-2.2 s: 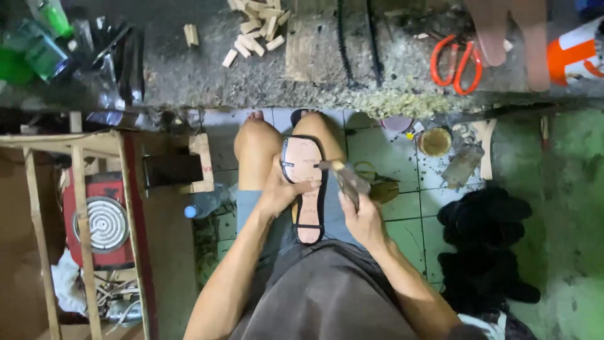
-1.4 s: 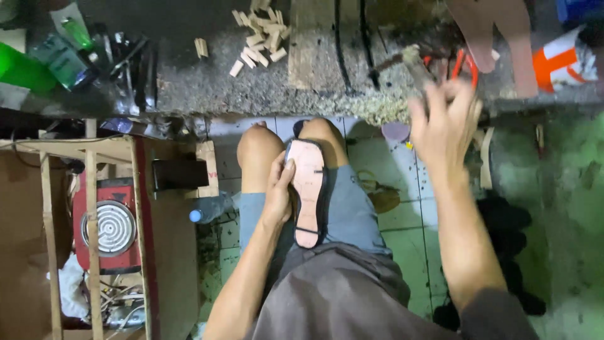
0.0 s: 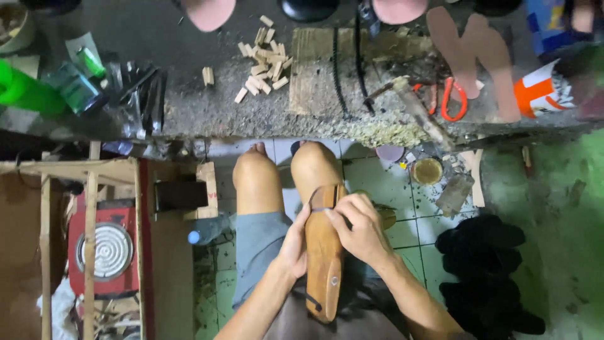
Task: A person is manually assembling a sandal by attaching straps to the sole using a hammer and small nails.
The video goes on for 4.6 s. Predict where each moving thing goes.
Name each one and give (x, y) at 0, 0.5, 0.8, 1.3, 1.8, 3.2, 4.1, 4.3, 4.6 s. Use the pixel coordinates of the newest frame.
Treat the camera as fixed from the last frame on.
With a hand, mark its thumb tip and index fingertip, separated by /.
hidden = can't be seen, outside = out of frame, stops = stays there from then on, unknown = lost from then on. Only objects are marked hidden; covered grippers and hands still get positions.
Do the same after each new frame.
sandal on wooden shoe last: (324, 250) (330, 243) (332, 245) (332, 245) (332, 245) (332, 245) (307, 255) (303, 259) (303, 262)
braided black strap: (337, 71) (337, 64) (313, 77) (314, 180) (324, 188) (353, 205) (309, 220) (304, 227) (304, 233)
left hand: (309, 204)/(337, 213) (311, 218)/(314, 229) (305, 207)/(310, 202) (315, 177)/(319, 165) (315, 187)/(320, 175) (334, 212)/(323, 220) (281, 230)/(276, 240) (276, 235)/(269, 243) (283, 238)/(274, 241)
right hand: (329, 211)/(337, 216) (331, 96)/(340, 86) (329, 113)/(326, 99) (338, 205)/(338, 192) (364, 206)/(361, 197) (371, 205)/(372, 206) (337, 209)/(328, 206) (332, 211)/(323, 210) (326, 216)/(317, 216)

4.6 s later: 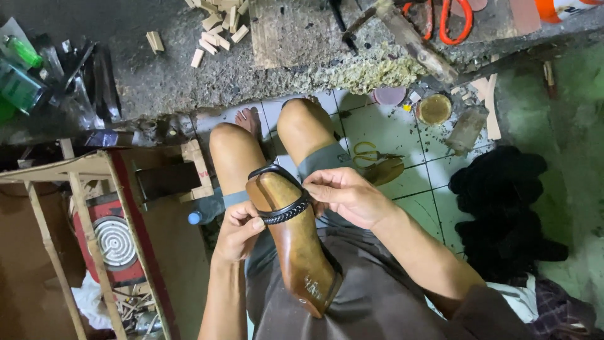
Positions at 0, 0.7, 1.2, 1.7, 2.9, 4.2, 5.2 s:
sandal on wooden shoe last: (293, 239) (302, 242) (297, 244) (303, 218) (275, 161) stops
braided black strap: (285, 212) (297, 234) (289, 233) (257, 250) (255, 178) (264, 186) (258, 181)
left hand: (268, 218)/(260, 221) (267, 244)/(253, 247) (275, 242)/(260, 253) (257, 276)/(246, 235) (260, 198)/(242, 166) (259, 194)/(255, 174) (267, 196)/(248, 173)
right hand: (308, 190)/(299, 190) (319, 197)/(315, 196) (304, 228)/(294, 192) (277, 201)/(259, 183) (268, 180)/(269, 195) (284, 187)/(277, 199) (273, 199)/(272, 209)

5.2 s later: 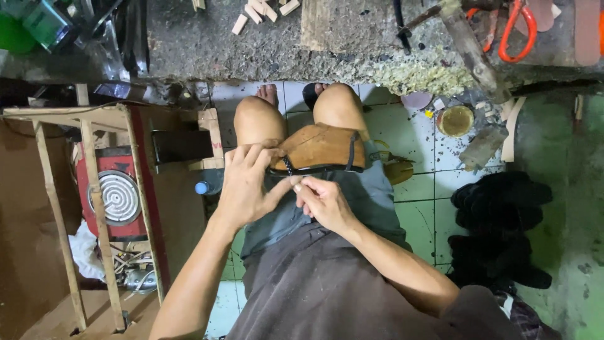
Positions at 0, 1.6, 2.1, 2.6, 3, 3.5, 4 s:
sandal on wooden shoe last: (310, 151) (255, 145) (262, 195) (317, 174) (305, 175) (293, 175) (302, 173)
hammer: (468, 44) (388, 169) (335, 198) (353, 163) (336, 180) (379, 262) (316, 147)
braided black strap: (288, 165) (237, 138) (266, 147) (293, 155) (281, 153) (271, 156) hidden
left hand: (297, 183)/(282, 157) (287, 155)/(256, 124) (272, 125)/(271, 127) (324, 101)/(312, 105) (315, 100)/(307, 103) (313, 106)/(308, 109) (317, 102)/(310, 106)
right hand: (298, 186)/(294, 196) (353, 169)/(358, 172) (323, 212)/(330, 205) (345, 171)/(352, 177) (339, 183)/(343, 186) (338, 223)/(336, 209) (325, 166)/(330, 173)

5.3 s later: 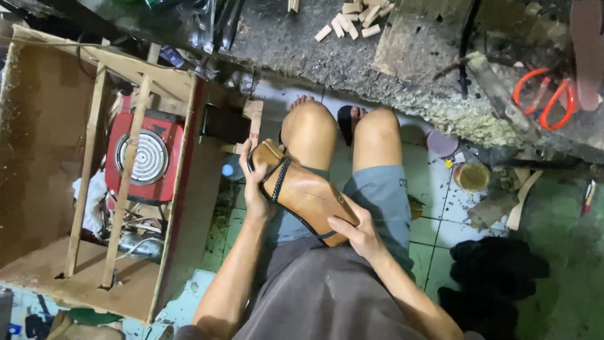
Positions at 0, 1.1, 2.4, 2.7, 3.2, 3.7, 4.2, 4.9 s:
sandal on wooden shoe last: (302, 194) (361, 222) stops
hammer: (495, 90) (495, 90) (534, 51) (541, 89) stops
braided black strap: (280, 179) (359, 194) (366, 188) stops
thin black strap: (464, 52) (464, 52) (464, 52) (494, 3) (409, 105) (439, 149) (510, 257) (405, 154)
thin black strap: hidden hidden hidden hidden (390, 71) (316, 130) (356, 94) (418, 40)
left hand: (266, 167)/(253, 141) (351, 180)/(390, 196) unknown
right hand: (330, 219)/(325, 190) (391, 194)/(393, 180) (527, 58)/(534, 56) (455, 38)/(465, 28) (388, 143)/(387, 138) (482, 188)/(469, 195) (513, 279)/(503, 280) (427, 207)/(420, 208)

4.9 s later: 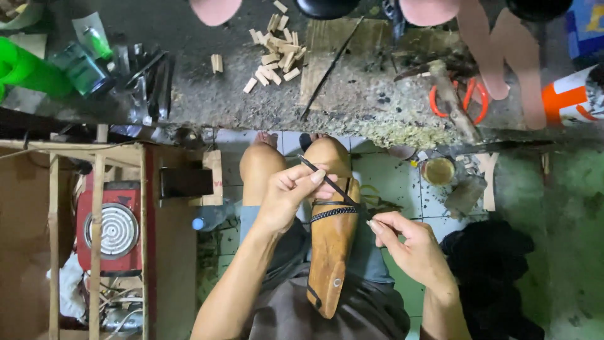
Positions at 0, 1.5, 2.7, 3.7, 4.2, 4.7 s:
sandal on wooden shoe last: (331, 246) (331, 246) (331, 246) (316, 182) (307, 179) (306, 179)
braided black strap: (333, 212) (333, 212) (333, 212) (348, 165) (343, 161) (341, 158)
thin black strap: (335, 188) (336, 254) (336, 251) (298, 185) (286, 186) (287, 184)
left hand: (320, 177)/(328, 172) (308, 263)/(316, 264) (313, 268)/(324, 271) (299, 217)/(294, 184) (292, 209)/(291, 185) (293, 207)/(291, 184)
right hand: (375, 227)/(372, 228) (354, 267)/(345, 263) (346, 274)/(335, 266) (304, 200)/(304, 209) (301, 206)/(299, 205) (305, 204)/(302, 203)

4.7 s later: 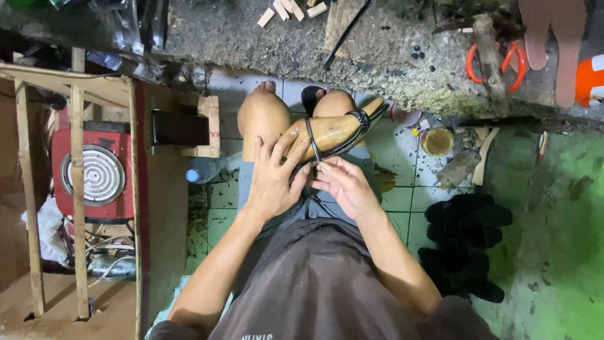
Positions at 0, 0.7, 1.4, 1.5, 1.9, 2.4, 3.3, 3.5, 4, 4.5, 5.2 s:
sandal on wooden shoe last: (326, 138) (329, 132) (334, 137) (340, 124) (327, 142) (343, 149) (343, 152) (342, 144) (328, 137) (314, 136) (312, 136)
hammer: (491, 59) (491, 59) (491, 59) (491, 59) (491, 59) (491, 59) (491, 59) (491, 59) (490, 37) (366, 156) (344, 164)
braided black strap: (361, 119) (360, 112) (347, 128) hidden hidden hidden hidden hidden hidden hidden hidden
thin black strap: (312, 142) (311, 134) (307, 147) (310, 148) (323, 149) (339, 150) (338, 153) (337, 145) (334, 142) (327, 140) (324, 130)
left hand: (307, 168)/(308, 143) (313, 162)/(312, 136) (325, 190)/(307, 159) (300, 189)/(277, 164) (337, 169)/(344, 135) (342, 174)/(347, 154) (352, 182)/(339, 131) (349, 168)/(340, 114) (337, 127)/(324, 121) (327, 121)/(314, 124) (315, 111)/(297, 128)
right hand: (321, 166)/(317, 164) (317, 157)/(318, 165) (315, 168)/(337, 172) (334, 160)/(367, 166) (338, 168)/(342, 173) (354, 175)/(346, 181) (348, 180)/(344, 173) (345, 173)/(339, 176) (482, 60)/(495, 58) (383, 164)/(373, 164) (363, 179)/(352, 174)

